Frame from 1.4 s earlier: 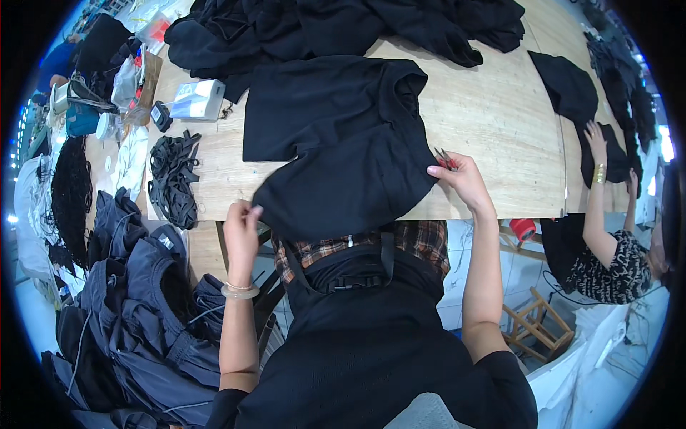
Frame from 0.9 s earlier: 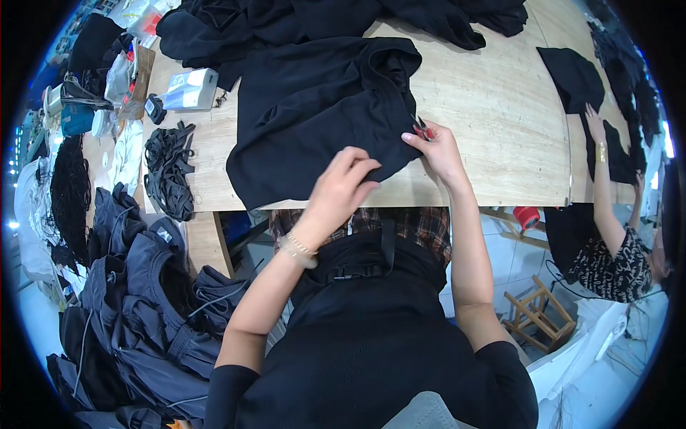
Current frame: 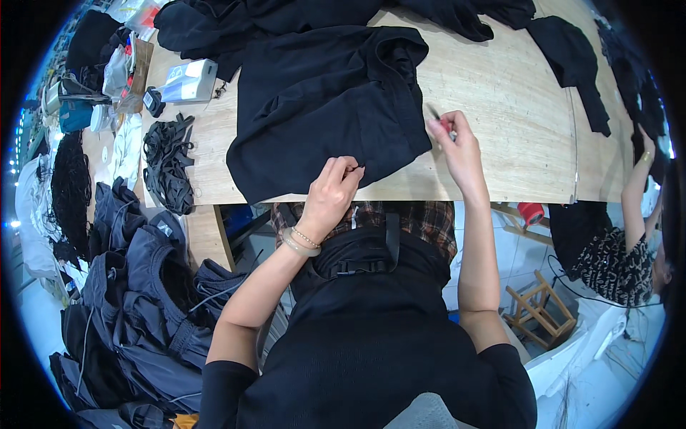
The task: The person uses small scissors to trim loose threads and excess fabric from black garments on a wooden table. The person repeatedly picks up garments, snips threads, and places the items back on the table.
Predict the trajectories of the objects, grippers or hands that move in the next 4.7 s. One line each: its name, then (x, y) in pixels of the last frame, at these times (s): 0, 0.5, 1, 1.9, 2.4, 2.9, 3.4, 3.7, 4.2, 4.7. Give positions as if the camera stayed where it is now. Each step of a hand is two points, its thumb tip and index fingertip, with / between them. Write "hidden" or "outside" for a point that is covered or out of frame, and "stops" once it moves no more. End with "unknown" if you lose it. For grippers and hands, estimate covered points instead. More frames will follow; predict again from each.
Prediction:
black shorts: (330, 109) (328, 109) (328, 110) (334, 108) (333, 107) (329, 112) (345, 117) (351, 128) (341, 126) (323, 81)
small red-handled thread snips: (443, 122) (413, 151) (389, 166) (449, 138) (447, 130) (444, 145) (464, 135) (459, 143) (492, 134) (544, 35)
left hand: (358, 178)/(361, 170) (358, 170)/(360, 164) (358, 170)/(360, 164) (415, 167)/(414, 153) (380, 126)/(380, 131) (212, 175)/(219, 176) (237, 192)/(240, 196) (300, 217)/(295, 223) (221, 196)/(239, 176) (132, 133)/(170, 100)
right hand: (428, 122)/(438, 123) (408, 159)/(420, 150) (385, 173)/(397, 168) (435, 137)/(434, 143) (427, 133)/(436, 145) (430, 151)/(437, 152) (449, 144)/(450, 139) (444, 152)/(446, 150) (469, 130)/(468, 134) (516, 36)/(510, 39)

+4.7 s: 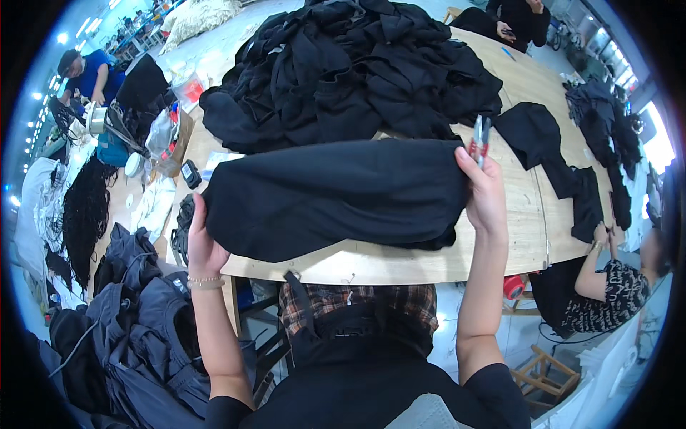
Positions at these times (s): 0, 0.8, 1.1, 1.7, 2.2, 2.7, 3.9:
black shorts: (338, 195) (350, 230) (334, 230) stops
small red-handled thread snips: (479, 145) (418, 187) (407, 196) (413, 210) (413, 213) (410, 214) (409, 245)
left hand: (193, 197)/(228, 184) (285, 222)/(282, 220) (386, 227)/(381, 212) (384, 236)/(387, 225) (377, 232)/(377, 230) (375, 230)/(374, 230) (379, 233)/(377, 235)
right hand: (459, 152)/(456, 155) (408, 191)/(401, 190) (397, 204)/(393, 200) (398, 219)/(394, 206) (397, 223)/(395, 210) (397, 220)/(395, 211) (400, 247)/(416, 248)

